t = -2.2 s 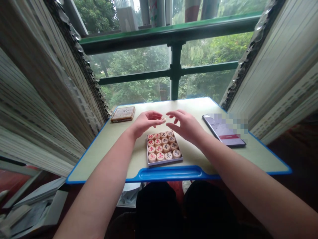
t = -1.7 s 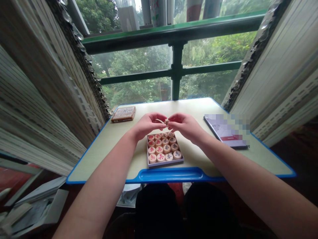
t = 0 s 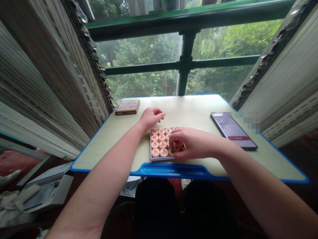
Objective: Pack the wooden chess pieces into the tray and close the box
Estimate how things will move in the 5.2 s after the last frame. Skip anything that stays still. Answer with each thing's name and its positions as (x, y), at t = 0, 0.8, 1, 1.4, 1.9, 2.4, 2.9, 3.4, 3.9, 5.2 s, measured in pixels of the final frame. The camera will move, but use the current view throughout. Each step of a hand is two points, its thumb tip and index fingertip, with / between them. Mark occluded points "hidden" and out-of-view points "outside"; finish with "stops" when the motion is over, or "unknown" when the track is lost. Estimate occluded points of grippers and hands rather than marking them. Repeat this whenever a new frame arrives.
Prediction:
white tray of wooden chess pieces: (167, 144) (167, 144) (167, 144) (168, 145) (167, 142) (167, 133) (168, 127) stops
left hand: (167, 114)/(164, 117) (167, 116)/(164, 119) (166, 115)/(163, 118) (164, 114)/(161, 118) (163, 115)/(160, 118) (161, 114)/(160, 117) (157, 114)/(158, 114) (155, 114)/(157, 112) (154, 113)/(155, 110) (148, 114)/(138, 106)
right hand: (176, 154)/(174, 152) (178, 149)/(174, 150) (180, 133)/(174, 135) (178, 161)/(166, 121) (179, 158)/(163, 125) (175, 148)/(167, 119) (174, 140)/(170, 114) (174, 137)/(174, 112) (173, 137)/(173, 112) (173, 125)/(175, 113)

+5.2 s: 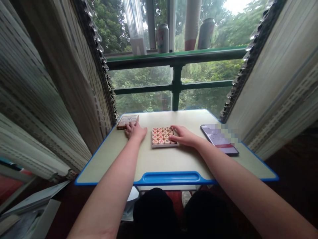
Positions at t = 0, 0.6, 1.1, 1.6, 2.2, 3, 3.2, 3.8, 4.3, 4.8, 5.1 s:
brown printed box lid: (128, 121) (131, 120) (131, 121) (132, 121) (133, 121) (138, 121) (141, 121) (143, 122) (143, 122) (142, 118) (156, 115)
left hand: (146, 128)/(137, 121) (148, 128)/(141, 124) (148, 128)/(141, 123) (148, 128)/(143, 125) (149, 128)/(144, 125) (146, 128)/(141, 121) (149, 128)/(143, 122) (152, 128)/(146, 122) (153, 128)/(145, 123) (147, 121)/(140, 115) (156, 124)/(149, 111)

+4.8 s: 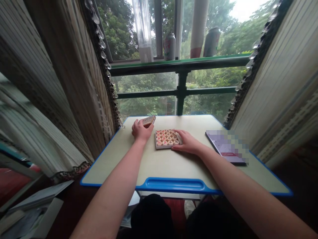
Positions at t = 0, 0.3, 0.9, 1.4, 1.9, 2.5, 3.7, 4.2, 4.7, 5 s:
brown printed box lid: (147, 121) (160, 120) (167, 126) (168, 125) (167, 125) (167, 125) (162, 124) (163, 124) (164, 124) (165, 125)
left hand: (151, 125)/(144, 119) (160, 128)/(154, 115) (163, 133)/(161, 121) (160, 128)/(161, 125) (157, 125)/(160, 126) (156, 125)/(162, 124) (159, 130)/(156, 125) stops
right hand: (172, 148)/(173, 130) (177, 137)/(177, 124) (183, 133)/(179, 127) (180, 133)/(177, 124) (183, 126)/(179, 122) (180, 127)/(174, 123) (172, 148)/(172, 130) (171, 148)/(169, 134) (172, 149)/(170, 135) (174, 133)/(176, 123)

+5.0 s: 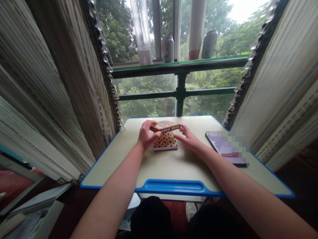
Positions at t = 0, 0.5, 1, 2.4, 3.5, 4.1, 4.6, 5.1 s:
brown printed box lid: (165, 126) (166, 133) (165, 135) (165, 137) (165, 139) stops
left hand: (158, 132)/(157, 126) (164, 142)/(162, 135) (161, 142)/(162, 138) (157, 124)/(158, 123) (161, 129)/(160, 128) (162, 131)/(161, 130) (166, 137)/(161, 131) (167, 140)/(161, 131)
right hand: (174, 134)/(176, 124) (177, 134)/(174, 133) (176, 136)/(173, 136) (174, 135)/(172, 135) (173, 136)/(170, 136) (173, 139)/(170, 138) stops

